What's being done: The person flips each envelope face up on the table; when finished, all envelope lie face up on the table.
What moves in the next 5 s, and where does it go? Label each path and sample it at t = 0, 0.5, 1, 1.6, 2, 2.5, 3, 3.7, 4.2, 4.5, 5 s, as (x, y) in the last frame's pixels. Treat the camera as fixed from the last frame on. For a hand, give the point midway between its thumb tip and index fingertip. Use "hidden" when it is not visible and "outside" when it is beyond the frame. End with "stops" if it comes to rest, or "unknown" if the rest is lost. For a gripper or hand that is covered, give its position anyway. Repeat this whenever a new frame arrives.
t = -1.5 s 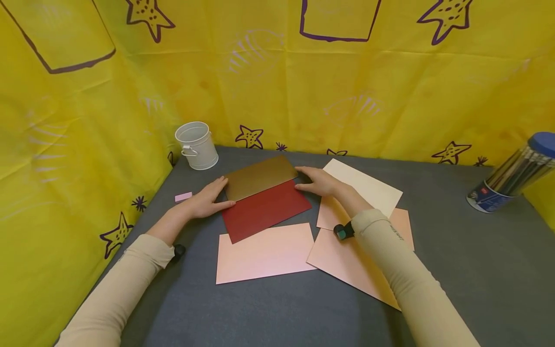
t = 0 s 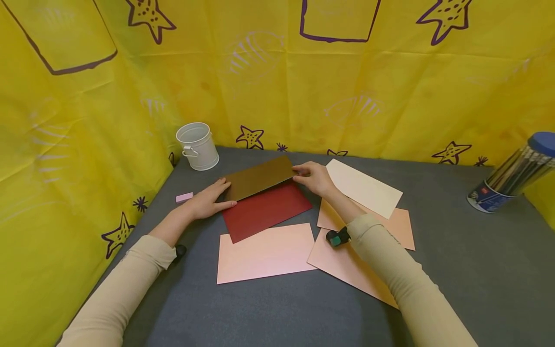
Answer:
golden brown envelope: (260, 177) (260, 174) (262, 171) (262, 171) (261, 169) (265, 162) stops
left hand: (228, 193) (230, 189) (224, 175) (222, 169) (222, 182) (223, 171) (222, 167) (224, 166) (228, 168) (229, 170) (234, 177)
right hand: (290, 173) (292, 169) (295, 164) (297, 162) (295, 171) (298, 172) (296, 170) (296, 168) (297, 167) (297, 168) (296, 173)

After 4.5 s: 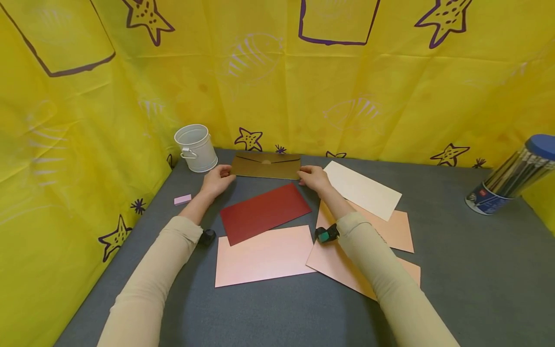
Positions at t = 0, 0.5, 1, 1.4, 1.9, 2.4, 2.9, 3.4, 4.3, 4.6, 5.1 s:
red envelope: (265, 213) (265, 213) (265, 213) (265, 211) (266, 211) (266, 211) (266, 211) (265, 211) (264, 206) (264, 204) (264, 198)
left hand: (228, 171) (233, 179) (238, 206) unknown
right hand: (296, 170) (295, 175) (293, 191) (289, 201) unknown

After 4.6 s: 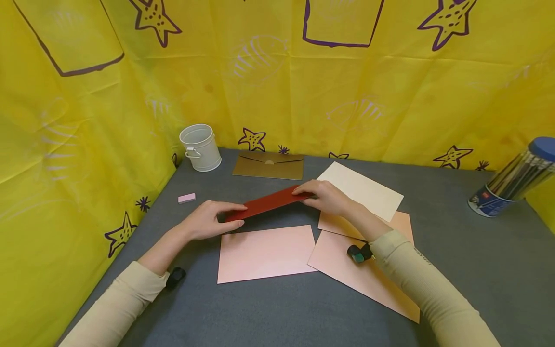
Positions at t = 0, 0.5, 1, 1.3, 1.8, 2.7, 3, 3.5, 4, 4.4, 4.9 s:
red envelope: (266, 203) (267, 198) (267, 192) (266, 191) (265, 188) (264, 190) (262, 191) stops
left hand: (240, 217) (235, 206) (229, 190) (228, 191) (225, 196) (220, 189) (219, 190) (219, 193) (221, 195) (222, 198) (223, 200)

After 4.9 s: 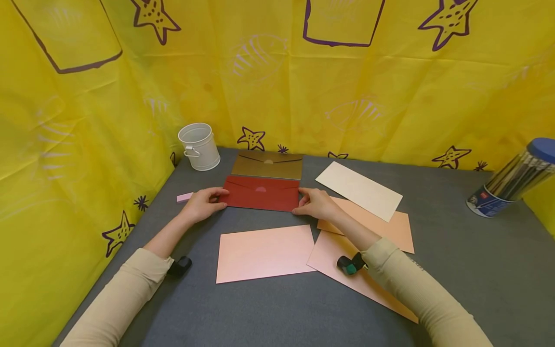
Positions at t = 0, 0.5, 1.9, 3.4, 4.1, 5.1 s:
pink envelope: (266, 253) (266, 253) (267, 252) (265, 250) (261, 245) (257, 230)
left hand: (222, 199) (228, 202) (250, 259) (245, 261) (234, 256) (218, 233)

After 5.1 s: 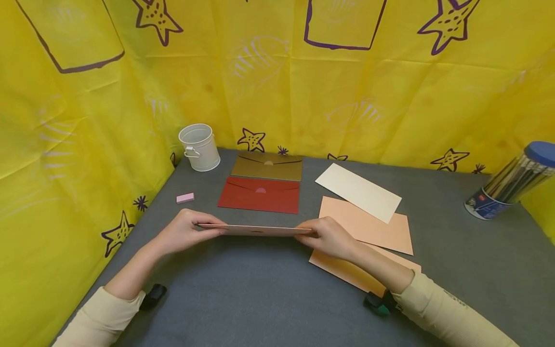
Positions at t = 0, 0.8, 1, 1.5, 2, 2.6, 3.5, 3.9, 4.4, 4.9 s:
left hand: (219, 234) (208, 218) (206, 213) (206, 213) (206, 215) (207, 219) (207, 221) (208, 221) (221, 218) (280, 212)
right hand: (292, 240) (295, 236) (295, 238) (293, 231) (294, 230) (293, 234) (293, 237) (293, 237) (301, 234) (344, 215)

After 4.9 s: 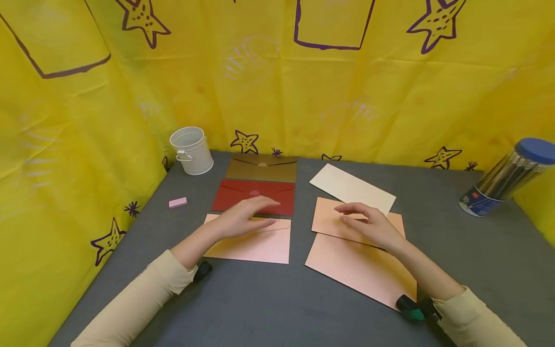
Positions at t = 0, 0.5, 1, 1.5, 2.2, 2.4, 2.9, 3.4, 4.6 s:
left hand: (274, 215) (312, 188) (321, 188) (322, 189) (317, 183) (317, 184) (320, 181) (316, 172) (310, 181)
right hand: (337, 216) (368, 205) (373, 207) (372, 207) unknown

